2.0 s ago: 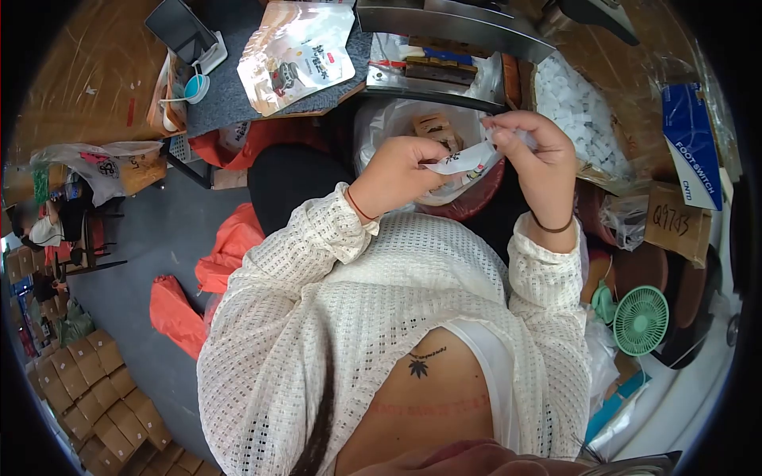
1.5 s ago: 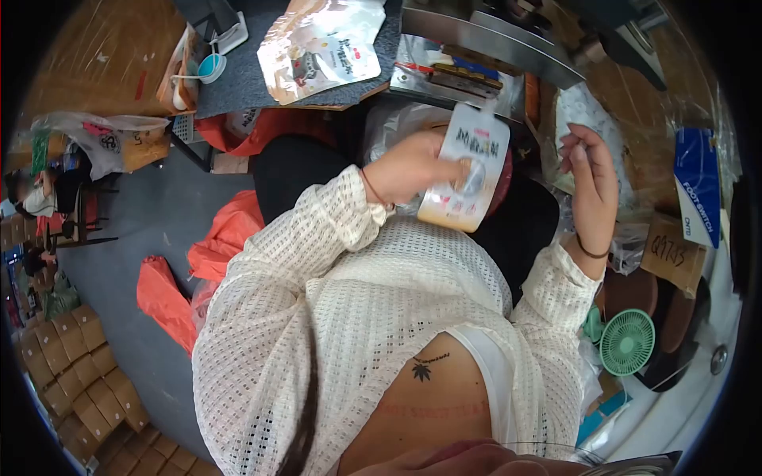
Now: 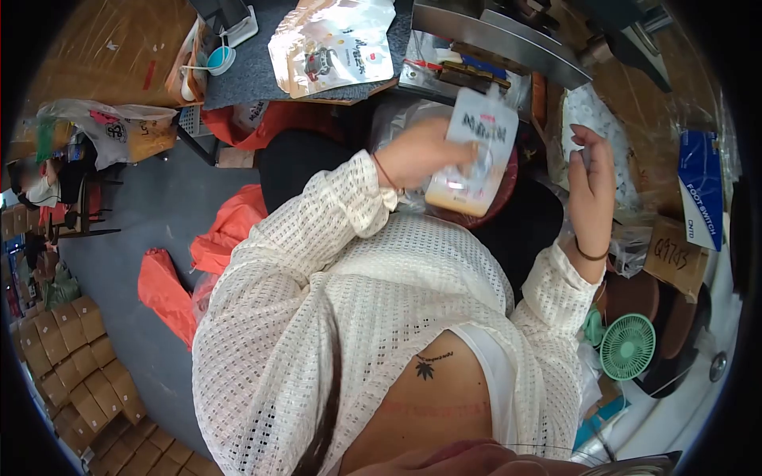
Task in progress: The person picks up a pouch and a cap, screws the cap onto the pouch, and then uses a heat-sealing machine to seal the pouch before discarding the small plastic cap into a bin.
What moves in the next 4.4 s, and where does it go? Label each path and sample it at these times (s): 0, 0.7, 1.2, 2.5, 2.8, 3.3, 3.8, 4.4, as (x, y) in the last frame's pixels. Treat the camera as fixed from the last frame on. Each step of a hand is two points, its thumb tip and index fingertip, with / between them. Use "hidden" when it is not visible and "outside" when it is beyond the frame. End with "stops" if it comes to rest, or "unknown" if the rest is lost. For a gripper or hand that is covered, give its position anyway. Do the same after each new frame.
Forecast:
printed white and tan pouch: (473, 152) (467, 118) hidden hidden hidden hidden hidden hidden
printed white and tan pouch: (333, 57) (399, 92) (479, 182) (466, 116) hidden hidden hidden hidden
printed white and tan pouch: hidden hidden (337, 61) (394, 92) (450, 146) (480, 193) (466, 113) (466, 113)
printed white and tan pouch: hidden hidden hidden hidden hidden hidden (323, 52) (449, 128)
small white plastic spout cap: hidden hidden hidden hidden hidden hidden (552, 145) (496, 113)
left hand: (482, 156)/(490, 156) (384, 109)/(386, 95) (482, 184)/(484, 181) (366, 105)/(370, 97) (450, 160)/(440, 150) (486, 195)/(491, 192) (435, 77)/(415, 58) (430, 141)/(433, 128)
right hand: (578, 148)/(574, 130) (523, 147)/(518, 138) (526, 134)/(519, 127) (595, 132)/(599, 123) (579, 134)/(578, 125) (544, 141)/(542, 126) (545, 150)/(547, 133) (504, 122)/(500, 110)

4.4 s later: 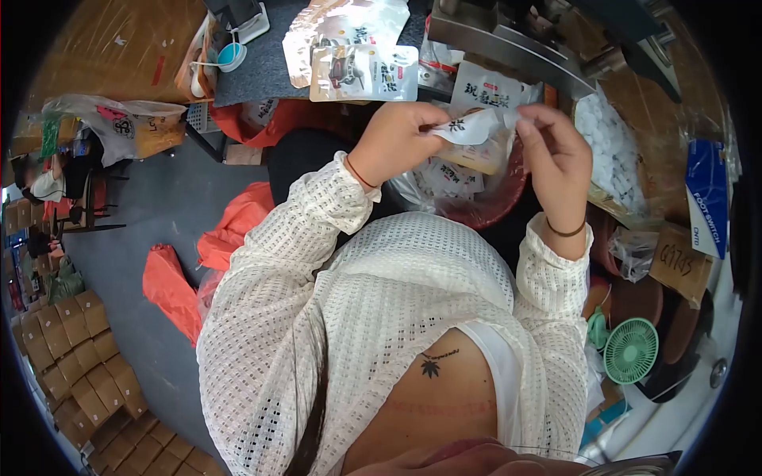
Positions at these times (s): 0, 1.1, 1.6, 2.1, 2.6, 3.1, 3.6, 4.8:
printed white and tan pouch: (464, 131) (495, 173) (486, 116) (486, 116) hidden hidden hidden hidden
printed white and tan pouch: (363, 74) (363, 74) (363, 74) (456, 128) (496, 186) (477, 119) (477, 119) hidden
printed white and tan pouch: hidden hidden hidden hidden hidden (339, 52) (426, 90) (485, 120)
small white plastic spout cap: (512, 118) (527, 125) hidden hidden hidden hidden hidden hidden
small white plastic spout cap: hidden hidden hidden (519, 133) (543, 139) hidden hidden hidden
left hand: (445, 143)/(448, 130) (499, 179)/(504, 177) (439, 87)/(404, 39) (443, 138)/(445, 126) (504, 180)/(509, 183) (437, 73)/(411, 46) (409, 104)/(413, 93) (492, 119)/(497, 117)
right hand: (520, 127)/(516, 115) (593, 131)/(597, 115) (593, 147)/(590, 130) (533, 148)/(531, 131) (554, 133)/(545, 129) (557, 143)/(556, 129) (507, 137)/(502, 129) (589, 144)/(601, 126)

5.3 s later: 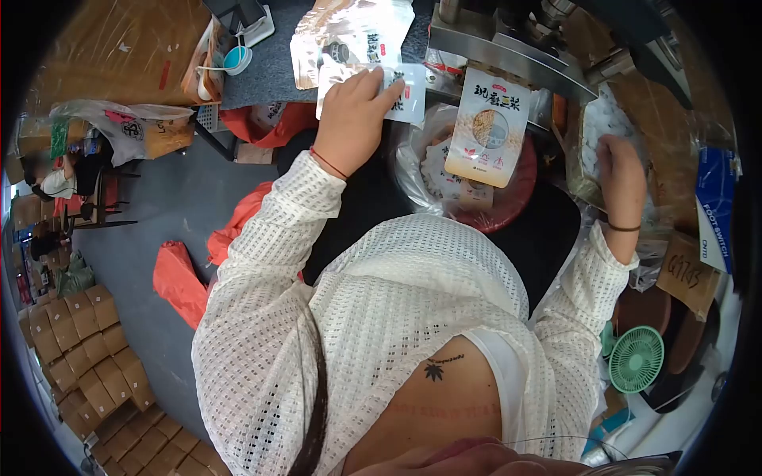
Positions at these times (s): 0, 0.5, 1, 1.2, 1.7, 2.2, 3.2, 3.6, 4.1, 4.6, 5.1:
printed white and tan pouch: (374, 94) (459, 126) (507, 199) (507, 199) (517, 196) (507, 179) (492, 128) hidden hidden hidden hidden
printed white and tan pouch: hidden hidden hidden hidden hidden (352, 55) (451, 127) (505, 190) (509, 197) (487, 130) (482, 140)
printed white and tan pouch: hidden hidden hidden hidden hidden hidden (358, 64) (358, 64) (358, 64) (358, 64) (370, 78)
small white plastic spout cap: hidden hidden (547, 151) (567, 146) (561, 149) (538, 125) hidden hidden hidden hidden hidden
small white plastic spout cap: hidden hidden hidden hidden hidden hidden (539, 165) (542, 150) (552, 147) hidden hidden
left hand: (380, 105)/(396, 77) (441, 139)/(446, 126) (517, 187)/(517, 191) (521, 193)/(518, 195) (528, 190)/(525, 194) (515, 181)/(522, 178) (444, 142)/(443, 132) (507, 189)/(507, 192) (512, 200)/(516, 201) (489, 119)/(491, 107) (366, 116)/(370, 77)
right hand: (603, 149)/(607, 138) (610, 146)/(610, 138) (553, 152)/(549, 145) (571, 142)/(571, 137) (566, 143)/(564, 144) (617, 132)/(616, 111) (548, 156)/(547, 151) (542, 150)/(548, 146) (583, 138)/(585, 135) (612, 164)/(614, 149) (483, 165)/(486, 164)

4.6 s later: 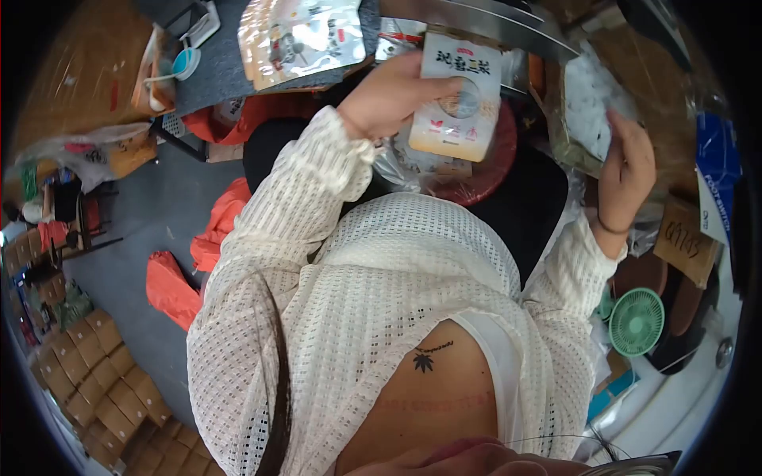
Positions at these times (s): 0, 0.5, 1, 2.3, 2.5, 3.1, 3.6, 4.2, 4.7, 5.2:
printed white and tan pouch: (305, 45) (320, 59) (317, 55) (328, 64) (372, 82) (464, 159) (454, 93) (461, 89) hidden hidden
printed white and tan pouch: hidden hidden hidden hidden hidden (288, 37) (288, 37) (411, 99) (473, 154) (467, 125)
small white plastic spout cap: hidden hidden hidden hidden (456, 161) (512, 103) hidden hidden hidden hidden
small white plastic spout cap: hidden hidden hidden hidden hidden hidden (552, 122) (475, 108) (526, 91) (490, 56)
left hand: (456, 87)/(458, 73) (322, 99)/(321, 57) (321, 94)/(324, 56) (314, 83)/(323, 69) (355, 96)/(364, 82) (465, 160)/(471, 160) (458, 88)/(460, 77) (390, 106)/(392, 98) (478, 138)/(476, 142) (474, 123)/(483, 117)
right hand: (601, 128)/(602, 111) (459, 133)/(462, 132) (451, 144)/(453, 141) (438, 162)/(435, 151) (448, 173)/(452, 156) (517, 97)/(511, 84) (543, 116)/(539, 111) (482, 114)/(479, 99) (528, 84)/(529, 81) (588, 107)/(596, 89)

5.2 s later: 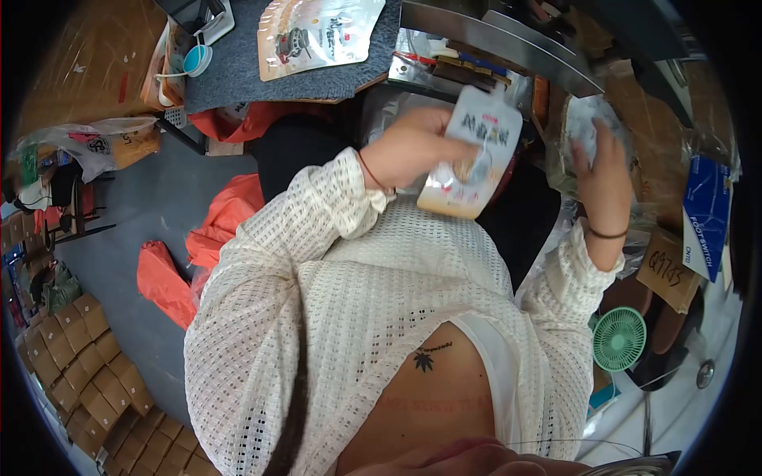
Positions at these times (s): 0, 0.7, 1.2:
printed white and tan pouch: (472, 152) (463, 121) hidden
printed white and tan pouch: (312, 42) (335, 80) (475, 153)
left hand: (479, 153)/(487, 146) (348, 96)/(355, 72) (466, 162)/(462, 158)
right hand: (587, 140)/(596, 124) (596, 129)/(600, 120) (516, 139)/(515, 123)

